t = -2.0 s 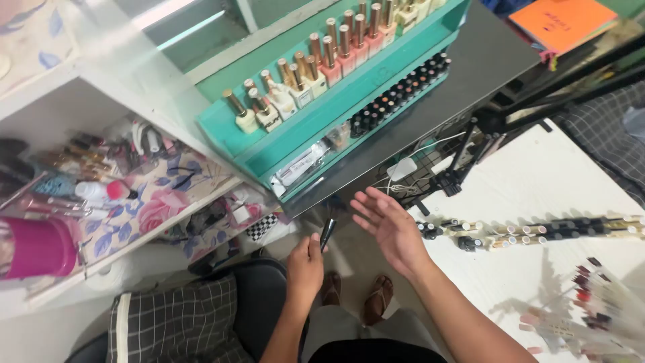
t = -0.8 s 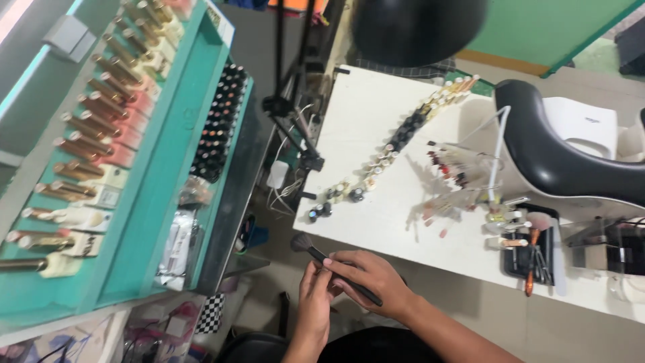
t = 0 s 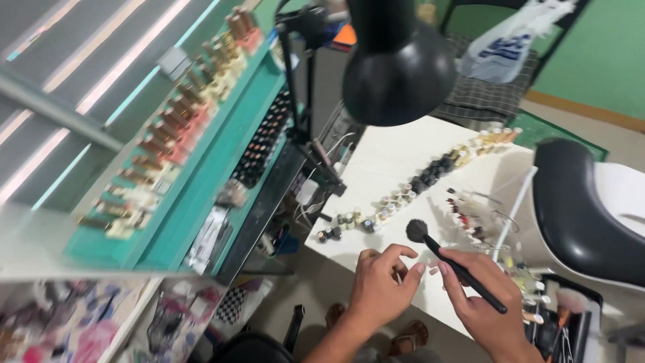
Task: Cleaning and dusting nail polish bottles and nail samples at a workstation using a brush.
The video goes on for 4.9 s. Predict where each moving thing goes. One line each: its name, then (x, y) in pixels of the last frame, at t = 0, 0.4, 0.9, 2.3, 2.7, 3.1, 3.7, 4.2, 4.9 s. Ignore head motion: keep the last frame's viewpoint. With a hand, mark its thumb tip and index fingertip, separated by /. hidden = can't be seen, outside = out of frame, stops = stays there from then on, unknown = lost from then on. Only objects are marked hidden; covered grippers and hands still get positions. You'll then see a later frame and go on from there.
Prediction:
black makeup brush: (456, 266) (507, 257) (641, 234) outside (484, 272) (402, 281) (415, 261) (379, 264) (400, 231)
square white polish bottle with copper cap: hidden hidden (505, 149) (484, 158) (387, 213) (329, 235) (318, 247) (320, 253) (312, 250)
left hand: (421, 268)/(413, 259) (447, 231)/(449, 215) (508, 154)/(511, 142) (489, 162)/(485, 151) (394, 216)/(390, 205) (333, 235)/(330, 226) (320, 274)/(321, 257) (316, 284)/(325, 266) (298, 262)/(293, 250)
right hand: (442, 267)/(445, 252) (491, 254)/(503, 241) (618, 224)/(635, 215) (635, 250)/outside (463, 268)/(467, 251) (389, 282)/(388, 272) (397, 260)/(397, 249) (367, 272)/(369, 265) (386, 235)/(387, 229)

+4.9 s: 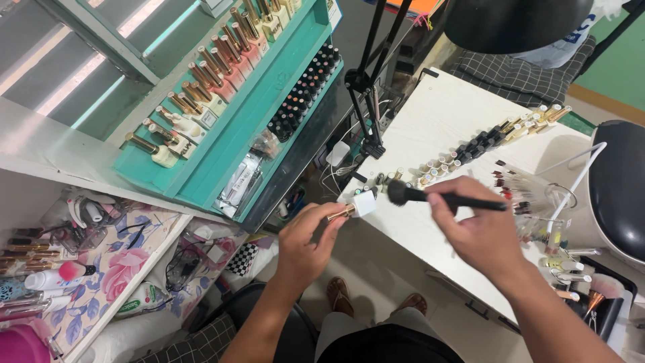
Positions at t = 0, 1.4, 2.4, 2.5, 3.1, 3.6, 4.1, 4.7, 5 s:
black makeup brush: (446, 199) (403, 183) (328, 128) (330, 125) (331, 113) (330, 99) (331, 98) (333, 96) (335, 91)
square white polish bottle with copper cap: (358, 207) (347, 168) (303, 81) (308, 76) (315, 43) (317, 42) hidden hidden hidden
left hand: (341, 218)/(340, 204) (326, 161)/(326, 172) (312, 92)/(312, 97) (314, 80)/(314, 86) (320, 46)/(319, 49) (319, 44)/(309, 45) (323, 42)/(316, 46) (328, 62)/(324, 58) (327, 66)/(323, 59)
right hand: (432, 201)/(432, 196) (385, 175)/(378, 178) (317, 103)/(318, 112) (319, 99)/(322, 98) (323, 93)/(330, 85) (330, 81)/(334, 72) (334, 85)/(335, 75) (336, 85)/(334, 79) (335, 81)/(339, 74)

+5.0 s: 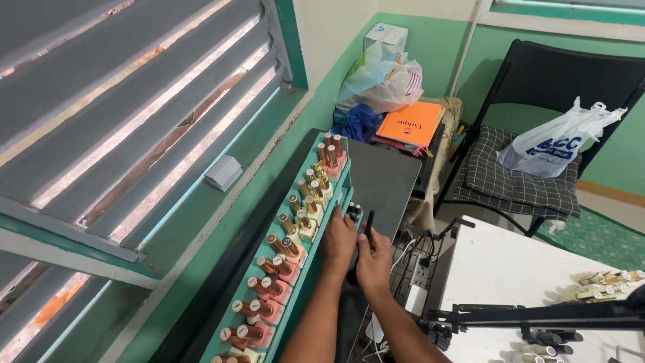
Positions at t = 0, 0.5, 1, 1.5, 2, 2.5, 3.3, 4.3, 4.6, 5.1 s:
black makeup brush: (364, 245) (363, 245) (362, 244) (361, 245) (362, 253) outside outside outside outside outside
square white polish bottle with copper cap: hidden hidden hidden hidden hidden hidden hidden (632, 264) outside outside
left hand: (348, 215)/(340, 206) (351, 216)/(337, 203) (350, 214)/(333, 198) (352, 212)/(329, 196) (347, 239)/(344, 228) (359, 352)/(363, 334) outside (629, 272)/(622, 264) outside outside
right hand: (362, 236)/(363, 225) (362, 238)/(366, 226) (360, 240)/(363, 226) (361, 240)/(364, 226) (357, 255)/(358, 242) outside/(373, 352) outside outside outside outside

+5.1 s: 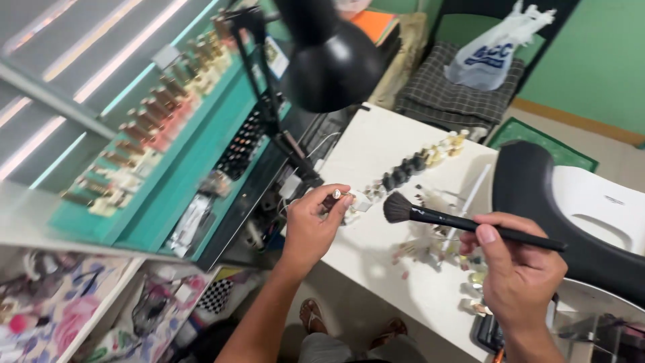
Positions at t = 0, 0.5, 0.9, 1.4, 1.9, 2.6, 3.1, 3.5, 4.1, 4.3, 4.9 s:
black makeup brush: (472, 226) (353, 230) (334, 225) (324, 233) (335, 219) (310, 221) (290, 225) (259, 224) (246, 182) (250, 169) (272, 143)
square white polish bottle with copper cap: (350, 200) (258, 220) (222, 234) (220, 244) (212, 242) (219, 228) (213, 229) (193, 216) (193, 168) (199, 151) (241, 100)
left hand: (351, 200)/(348, 188) (280, 214)/(274, 208) (255, 243)/(250, 229) (258, 266)/(265, 249) (248, 255)/(240, 242) (226, 218)/(231, 229) (219, 217)/(224, 233) (202, 207)/(209, 217) (205, 161)/(206, 167) (219, 162)/(213, 160) (257, 115)/(249, 109)
right hand: (487, 230)/(484, 222) (356, 232)/(354, 221) (337, 228)/(335, 216) (320, 234)/(321, 229) (335, 220)/(337, 215) (307, 220)/(309, 212) (289, 225)/(293, 220) (259, 203)/(257, 212) (225, 186)/(230, 165) (231, 171)/(238, 152) (263, 131)/(274, 116)

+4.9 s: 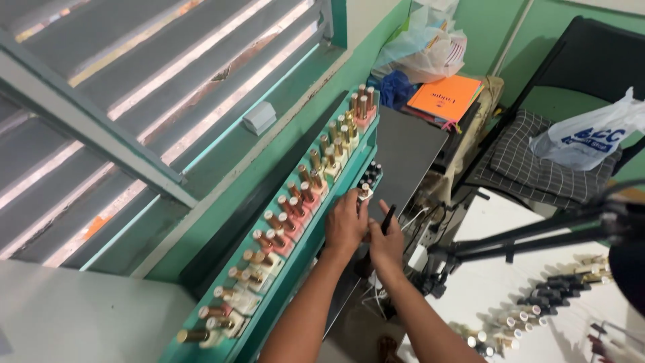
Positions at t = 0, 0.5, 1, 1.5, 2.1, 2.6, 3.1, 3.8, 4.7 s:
black makeup brush: (379, 235) (381, 233) (378, 226) (380, 226) (382, 225) (381, 226) (376, 253) outside outside
square white polish bottle with copper cap: (364, 192) (360, 172) (354, 166) (357, 163) hidden hidden hidden (398, 175) (398, 175)
left hand: (366, 202)/(357, 195) (361, 183)/(351, 174) (353, 172)/(342, 172) (363, 181)/(357, 174) (366, 179)/(353, 164) (366, 181)/(352, 162) (366, 258)/(363, 245) outside (608, 257)/(595, 242)
right hand: (371, 221)/(379, 202) (375, 215)/(377, 201) (370, 210)/(373, 198) (372, 211)/(372, 200) (374, 210)/(374, 198) (374, 210)/(373, 199) (366, 247)/(361, 235) outside outside

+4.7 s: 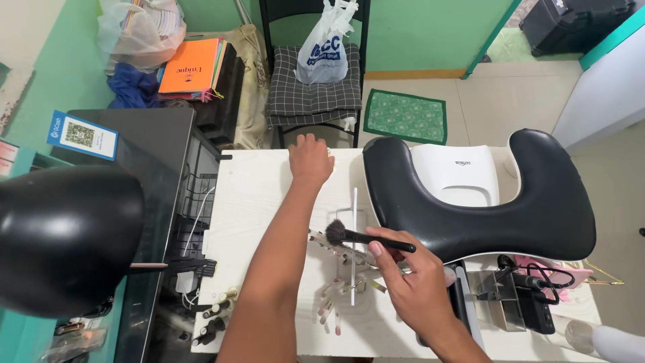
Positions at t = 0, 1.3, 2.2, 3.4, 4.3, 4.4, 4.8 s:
black makeup brush: (370, 239) (246, 322) outside (202, 331) (214, 315) (195, 336) (173, 353)
cream polish bottle with gold cap: hidden (183, 318) outside outside outside outside outside
left hand: (331, 159)/(321, 151) (193, 315)/(180, 308) outside outside outside outside outside
right hand: (372, 248)/(370, 231) (250, 331)/(247, 316) outside/(195, 349) (197, 331)/(197, 317) (209, 312)/(211, 302) (192, 336)/(190, 324) (172, 354)/(171, 341)

